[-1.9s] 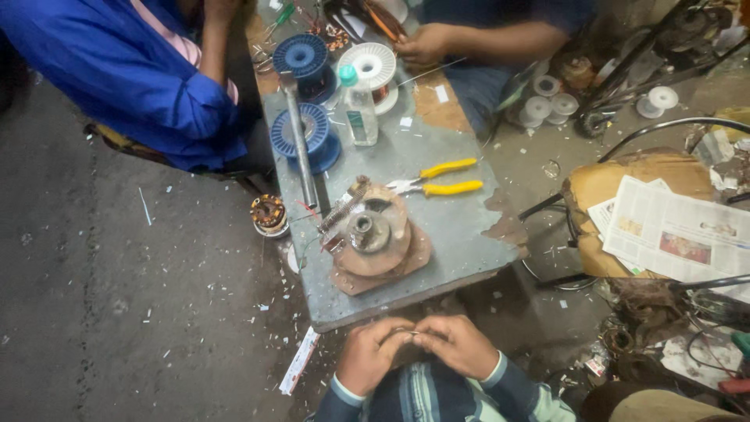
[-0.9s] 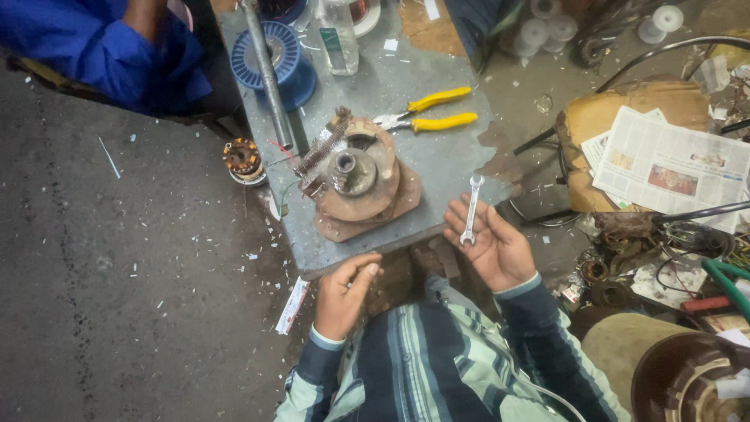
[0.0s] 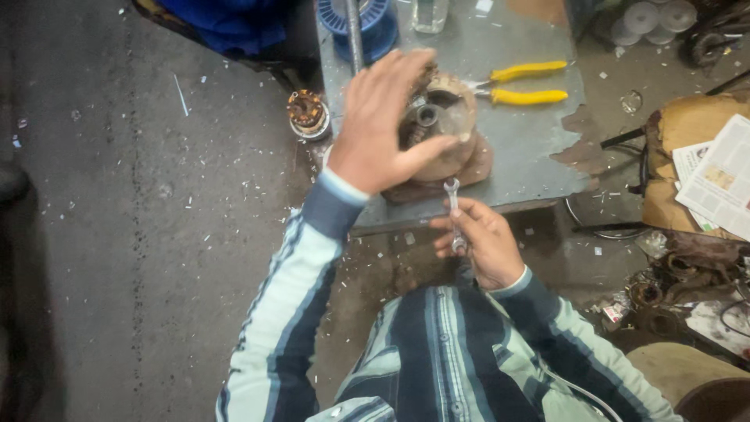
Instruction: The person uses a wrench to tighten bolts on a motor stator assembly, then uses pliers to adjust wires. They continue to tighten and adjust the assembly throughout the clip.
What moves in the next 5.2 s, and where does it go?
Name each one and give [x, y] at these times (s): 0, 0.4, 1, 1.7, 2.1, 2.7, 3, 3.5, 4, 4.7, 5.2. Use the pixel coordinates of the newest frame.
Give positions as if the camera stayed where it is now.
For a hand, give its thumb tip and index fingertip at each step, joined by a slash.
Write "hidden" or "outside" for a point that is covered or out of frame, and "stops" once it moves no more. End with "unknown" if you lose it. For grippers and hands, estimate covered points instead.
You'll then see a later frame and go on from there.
small silver open-ended wrench: [455, 216] [458, 215] [458, 197] [464, 193] [467, 191] [437, 222] [437, 218] [459, 197] [440, 220] [504, 169] hidden
rusty motor assembly: [436, 131] [433, 126] [429, 127] [412, 132] [414, 128] [421, 139] [421, 138] [424, 135] [425, 140] [425, 137] [419, 147]
left hand: [445, 142]/[420, 58] [455, 127]/[445, 103] [437, 118]/[428, 101] [422, 138]/[422, 93] [421, 129]/[423, 93] [428, 134]/[428, 102] [428, 135]/[427, 100] [426, 140]/[428, 103] [428, 135]/[429, 101] [428, 134]/[430, 99] [408, 226]/[419, 222]
right hand: [458, 211]/[446, 207] [456, 208]/[446, 197] [461, 200]/[453, 211] [448, 209]/[461, 228] [481, 193]/[491, 216] [447, 217]/[432, 232] [448, 212]/[434, 227] [465, 198]/[466, 221] [443, 215]/[431, 228] [502, 168]/[495, 185] [444, 192]/[470, 186]

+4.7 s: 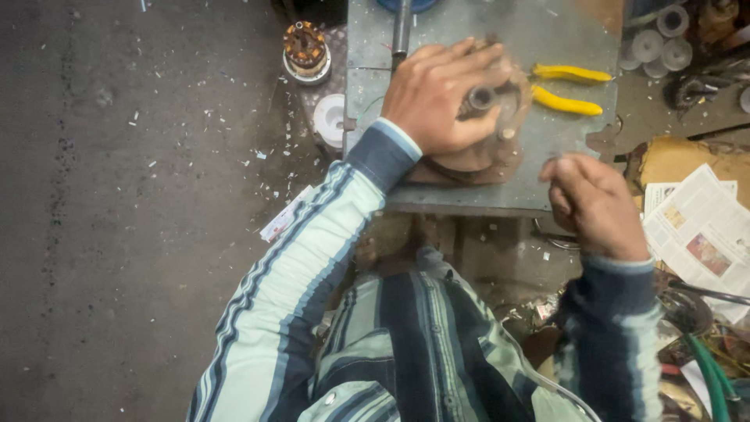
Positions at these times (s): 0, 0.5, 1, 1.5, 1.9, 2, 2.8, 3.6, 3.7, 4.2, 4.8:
rusty motor assembly: [475, 115] [464, 125] [455, 121] stops
left hand: [489, 114]/[501, 73] [437, 209]/[444, 206] [438, 188]/[457, 185] [443, 185]/[459, 188] [441, 185]/[460, 187] [442, 186]/[461, 188] [442, 186]/[460, 186] [441, 182]/[456, 185] stops
right hand: [554, 166]/[539, 182] [479, 179]/[508, 178] [478, 176]/[509, 179] [472, 185]/[508, 180] [486, 169]/[520, 169] [494, 165]/[527, 166] [500, 159]/[532, 164] [480, 181]/[487, 175] [483, 178]/[498, 175] [477, 180]/[484, 174] [479, 185]/[483, 175]

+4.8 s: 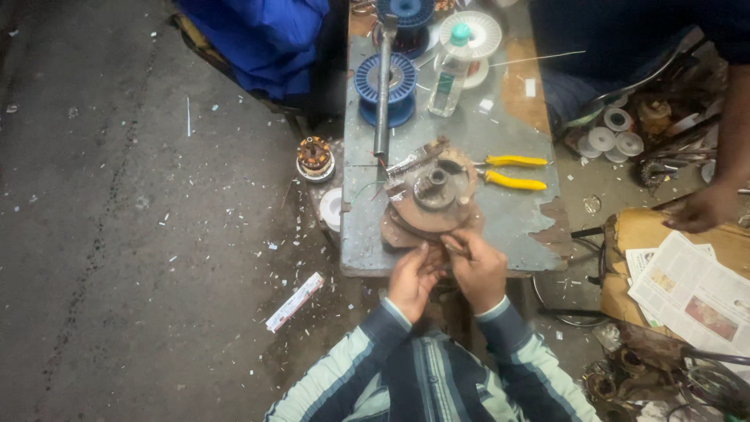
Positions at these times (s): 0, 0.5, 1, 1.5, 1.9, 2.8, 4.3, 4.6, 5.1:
small silver open-ended wrench: hidden [506, 240] [481, 269] [475, 258] [471, 250] [474, 245] [469, 246] [464, 255] [463, 239]
rusty motor assembly: [431, 196] [431, 193] [431, 193] [431, 193] [427, 189] [417, 202] [434, 212] [435, 214] [423, 213]
small dark bolt: hidden hidden hidden [516, 235] [502, 223] stops
left hand: [422, 245]/[436, 244] [424, 253]/[443, 247] [430, 252]/[441, 253] [429, 272]/[435, 276] [376, 221]/[379, 213] [440, 316]/[446, 284] [457, 185]/[447, 164] [456, 191]/[450, 154] [445, 184]/[432, 158]
right hand: [451, 240]/[453, 232] [497, 238]/[502, 229] [468, 262]/[469, 253] [503, 239]/[510, 238] [468, 252]/[465, 254] [482, 236]/[474, 240] [466, 247]/[457, 262] [465, 253]/[466, 278] [466, 240]/[475, 257]

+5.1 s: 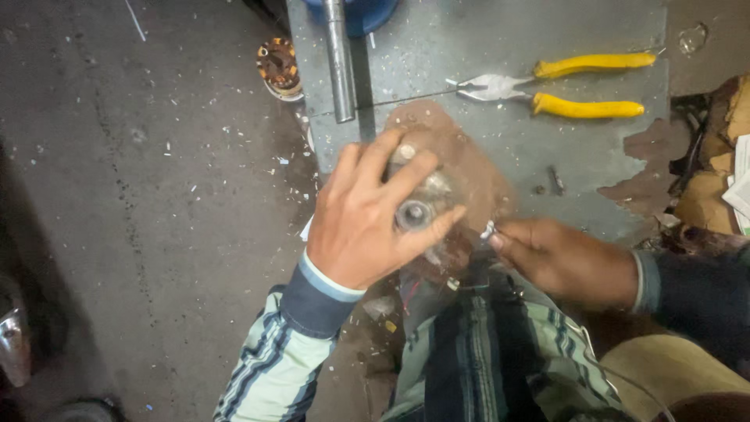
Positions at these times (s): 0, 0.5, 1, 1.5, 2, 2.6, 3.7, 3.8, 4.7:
small silver open-ended wrench: [496, 238] [522, 249] [492, 237] [493, 237] [503, 239] [494, 241] [500, 267] [499, 270] [491, 253]
rusty motor assembly: [434, 197] [438, 193] [434, 190] [440, 196] [436, 198] [422, 206] [428, 214] [426, 215] [422, 218]
left hand: [457, 214]/[431, 160] [479, 241]/[436, 128] [467, 214]/[475, 135] [460, 211]/[481, 127] [469, 220]/[483, 143] [460, 244]/[482, 192] [469, 250]/[491, 198] [470, 249]/[494, 197] [461, 254]/[496, 203]
right hand: [499, 245]/[513, 264] [515, 234]/[505, 259] [501, 237]/[495, 264] [491, 251]/[487, 263] [503, 255]/[503, 245] [499, 237]/[527, 259] [509, 278]/[515, 256] [506, 282]/[514, 256] [509, 266]/[494, 241]

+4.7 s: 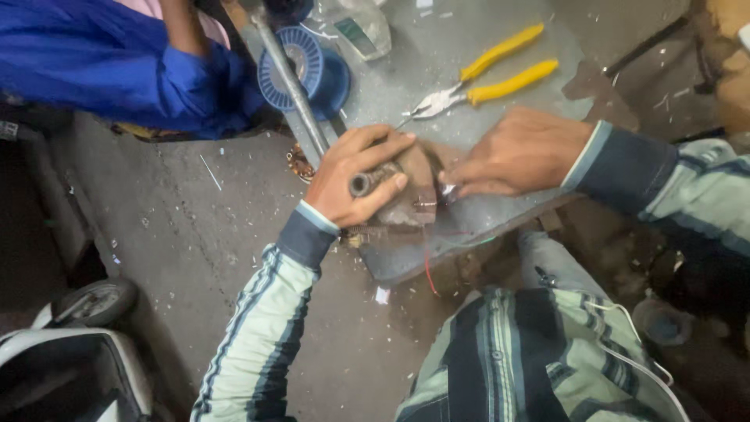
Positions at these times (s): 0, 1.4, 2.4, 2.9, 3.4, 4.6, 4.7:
small silver open-ended wrench: [454, 189] [451, 175] [501, 193] [473, 188] [459, 131] [450, 135] [445, 136]
rusty motor assembly: [396, 188] [388, 181] [387, 159] [386, 162] [384, 153] stops
left hand: [403, 182]/[411, 135] [398, 171]/[403, 129] [456, 197]/[458, 178] [436, 187]/[457, 176] [438, 180]/[440, 171] stops
right hand: [472, 193]/[452, 180] [476, 172]/[458, 163] [512, 192]/[501, 176] [474, 181]/[461, 176] [468, 121]/[466, 127] [437, 142]/[446, 120] [438, 155]/[444, 128]

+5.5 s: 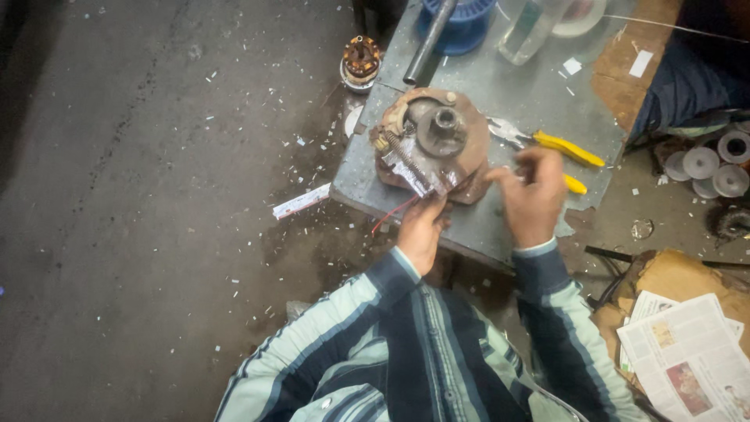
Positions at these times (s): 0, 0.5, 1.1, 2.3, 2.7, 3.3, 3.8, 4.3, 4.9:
small silver open-ended wrench: hidden hidden hidden [549, 184] [549, 184] [549, 184] [549, 184] [551, 181] [445, 281]
rusty motor assembly: [431, 145] [431, 145] [431, 141] [432, 148] [433, 138] [414, 135] [425, 136] [425, 136] [434, 147]
left hand: [439, 198]/[443, 189] [439, 197]/[442, 190] [436, 195]/[442, 188] [439, 197]/[446, 191] [440, 196]/[448, 190] [436, 194]/[438, 185] [440, 218]/[445, 214] [436, 247]/[444, 248] [374, 148]/[386, 151]
right hand: [480, 171]/[509, 159] [481, 170]/[507, 160] [466, 174]/[493, 161] [489, 182]/[494, 171] [518, 196]/[522, 189] [526, 184]/[528, 175] [567, 206]/[571, 200] [532, 189]/[540, 183] [463, 251]/[463, 240]

